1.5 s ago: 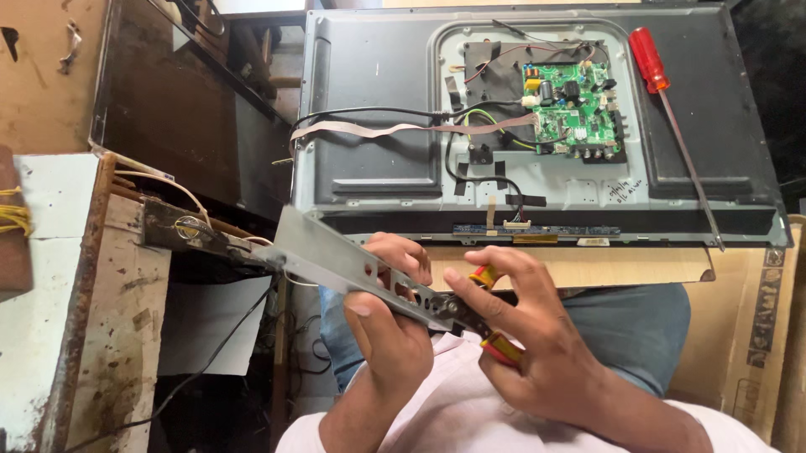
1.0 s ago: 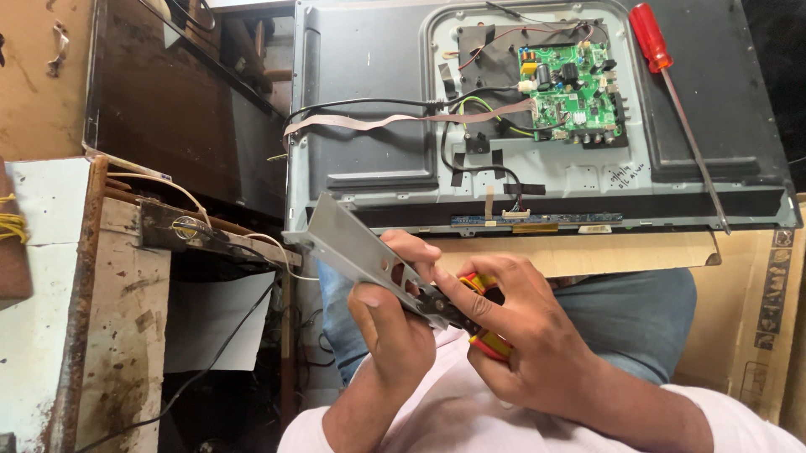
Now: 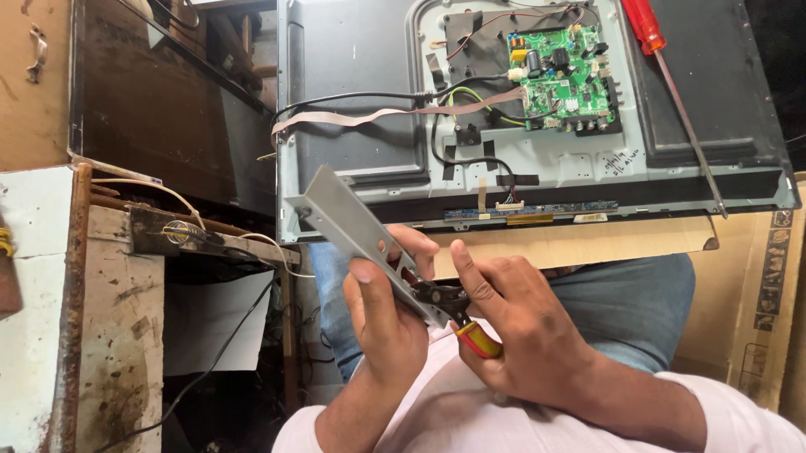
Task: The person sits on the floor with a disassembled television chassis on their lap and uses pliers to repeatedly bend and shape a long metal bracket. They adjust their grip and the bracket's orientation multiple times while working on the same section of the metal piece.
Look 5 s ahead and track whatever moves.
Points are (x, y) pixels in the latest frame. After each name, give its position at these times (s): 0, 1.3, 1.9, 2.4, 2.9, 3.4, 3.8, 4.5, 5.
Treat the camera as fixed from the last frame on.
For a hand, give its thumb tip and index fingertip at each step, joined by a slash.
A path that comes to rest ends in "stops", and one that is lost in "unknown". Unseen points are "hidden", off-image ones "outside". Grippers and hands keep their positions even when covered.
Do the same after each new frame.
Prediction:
long grey metal bracket: (371, 247) (393, 256) (378, 251) (403, 240) (405, 244) (443, 247) (440, 268) (439, 260) (447, 265)
red and yellow handled pliers: (458, 311) (494, 294) (470, 311) (466, 318) (467, 319) (475, 329) (475, 338) stops
left hand: (352, 270)/(425, 249) (344, 256)/(409, 232) (356, 269)/(422, 245) (373, 243)/(435, 241) (374, 239)/(443, 242) (428, 242)/(474, 264) (445, 243)/(479, 266) (441, 230)/(474, 246) (452, 238)/(482, 264)
right hand: (464, 335)/(458, 241) (502, 317)/(476, 236) (483, 343)/(446, 272) (489, 365)/(441, 273) (494, 366)/(440, 281) (497, 358)/(441, 297) (500, 368)/(451, 307) (502, 364)/(448, 287) (500, 372)/(442, 305)

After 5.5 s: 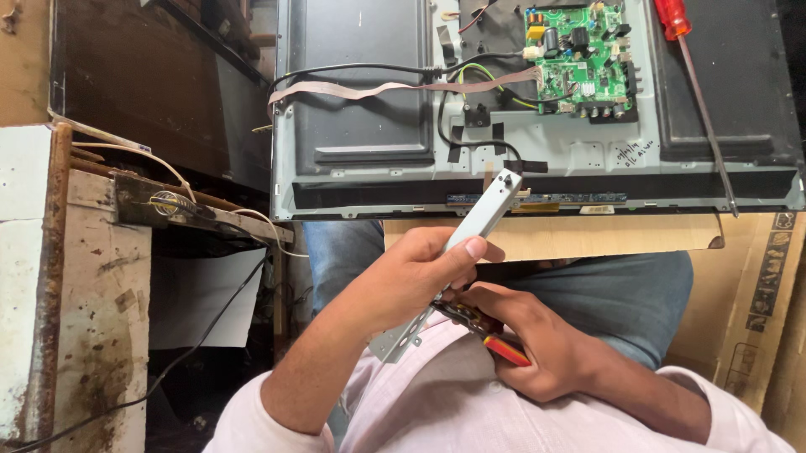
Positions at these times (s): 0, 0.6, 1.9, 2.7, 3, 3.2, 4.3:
long grey metal bracket: (462, 239) (452, 225) (449, 248) (476, 235) (470, 228) (475, 235) (461, 214)
red and yellow handled pliers: (481, 328) (478, 319) (476, 319) (494, 308) (487, 311) (486, 311) (491, 284)
left hand: (480, 244)/(498, 265) (459, 222)/(480, 238) (465, 226)/(492, 245) (468, 286)/(480, 245) (455, 287)/(462, 252) (454, 292)/(474, 256) (453, 276)/(461, 235)
right hand: (501, 358)/(449, 298) (483, 342)/(448, 291) (491, 339)/(458, 283) (486, 335)/(460, 275) (484, 337)/(457, 260) (494, 337)/(455, 264) (471, 313)/(470, 250)

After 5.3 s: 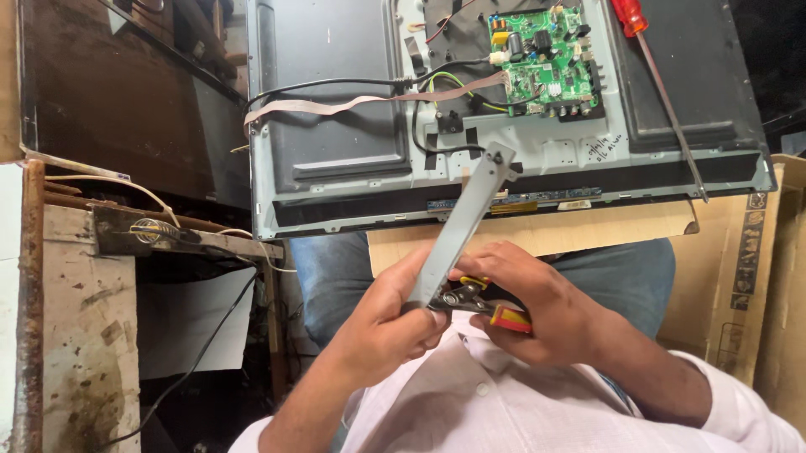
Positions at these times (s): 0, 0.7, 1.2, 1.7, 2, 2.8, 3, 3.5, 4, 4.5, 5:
long grey metal bracket: (456, 237) (450, 269) (448, 264) (430, 263) (434, 263) (453, 268) (455, 269) (452, 270) (461, 271) (452, 266) (454, 266)
red and yellow handled pliers: (486, 303) (485, 331) (484, 326) (487, 320) (484, 320) (489, 319) stops
left hand: (436, 322)/(469, 262) (440, 295)/(472, 332) (433, 282)/(486, 307) (409, 269)/(480, 275) (416, 270)/(474, 260) (426, 281)/(468, 312) (429, 278)/(468, 318) (429, 279)/(487, 271) (438, 287)/(489, 283) (433, 273)/(488, 269) (436, 276)/(487, 268)
right hand: (479, 325)/(459, 266) (497, 344)/(484, 324) (499, 343)/(445, 286) (504, 344)/(463, 290) (503, 346)/(463, 277) (504, 342)/(462, 302) (509, 341)/(465, 302) (507, 351)/(480, 286) (507, 348)/(471, 297) (510, 343)/(483, 284) (509, 342)/(481, 284)

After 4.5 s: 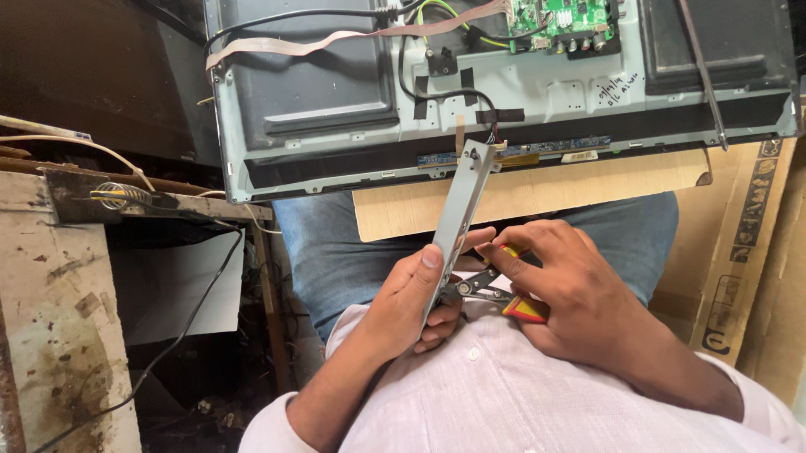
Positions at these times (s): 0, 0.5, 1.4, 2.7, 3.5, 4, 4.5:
long grey metal bracket: (452, 234) (454, 234) (444, 235) (466, 231) (434, 224) (432, 224) (441, 221)
red and yellow handled pliers: (495, 289) (494, 291) (488, 293) (493, 291) (461, 285) (469, 285) (467, 290)
left hand: (431, 243)/(491, 237) (435, 245)/(490, 236) (421, 243)/(487, 234) (473, 311)/(490, 277) (412, 218)/(448, 255) (416, 230)/(454, 250) (445, 235)/(473, 252)
right hand: (513, 316)/(485, 253) (512, 314)/(484, 254) (507, 318)/(470, 247) (486, 299)/(479, 272) (469, 308)/(431, 239) (459, 307)/(439, 266) (480, 305)/(443, 254)

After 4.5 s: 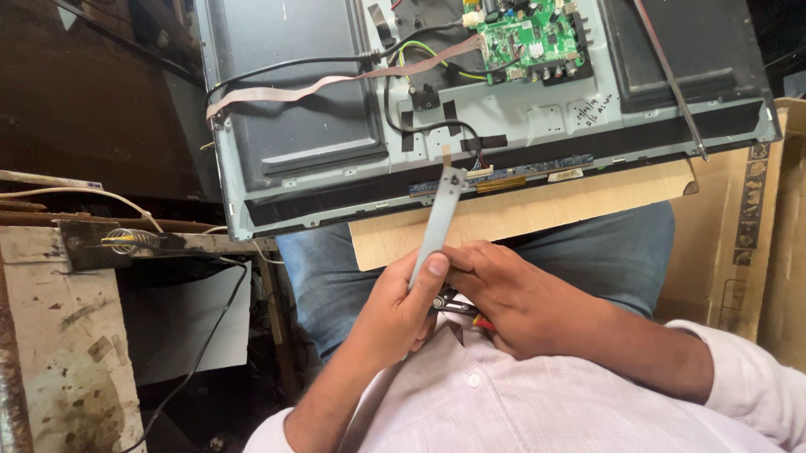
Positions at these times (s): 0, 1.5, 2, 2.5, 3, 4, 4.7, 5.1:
long grey metal bracket: (433, 244) (426, 246) (421, 247) (422, 246) (399, 242) (409, 240) (434, 238) (432, 245)
left hand: (438, 258)/(467, 272) (429, 256)/(463, 271) (422, 257)/(457, 264) (423, 260)/(453, 267) (393, 250)/(438, 249) (401, 248)/(438, 274) (428, 242)/(450, 285) (418, 237)/(458, 280)
right hand: (478, 323)/(439, 275) (483, 316)/(442, 262) (478, 322)/(431, 268) (484, 303)/(444, 261) (485, 311)/(435, 242) (481, 317)/(443, 274) (493, 314)/(463, 259) (491, 315)/(458, 270)

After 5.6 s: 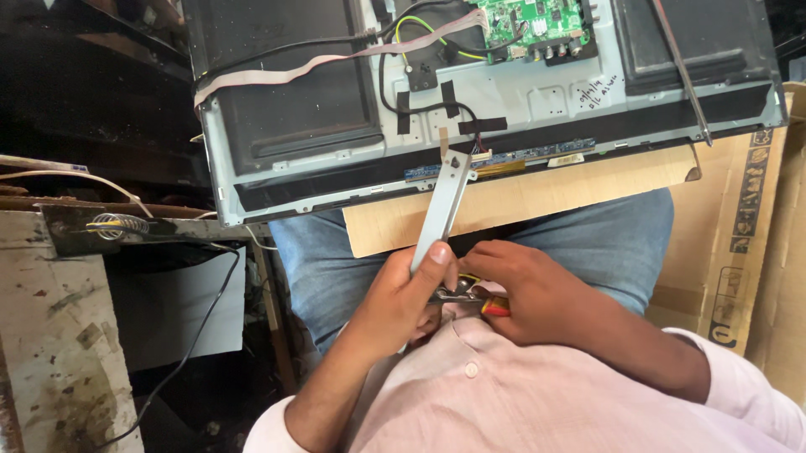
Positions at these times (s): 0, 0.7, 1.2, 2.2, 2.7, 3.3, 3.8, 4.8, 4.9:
long grey metal bracket: (435, 235) (421, 229) (423, 230) (449, 228) (440, 222) (439, 236) stops
left hand: (439, 248)/(448, 288) (400, 229)/(451, 266) (409, 231)/(466, 237) (436, 295)/(454, 246) (440, 288)/(453, 235) (437, 293)/(451, 243) (421, 298)/(426, 250) (435, 306)/(447, 242) (436, 306)/(448, 243)
right hand: (483, 313)/(456, 277) (489, 314)/(451, 244) (479, 311)/(454, 263) (478, 317)/(455, 278) (471, 309)/(452, 257) (482, 313)/(456, 285) (468, 298)/(456, 276) (475, 306)/(461, 279) (477, 304)/(460, 277)

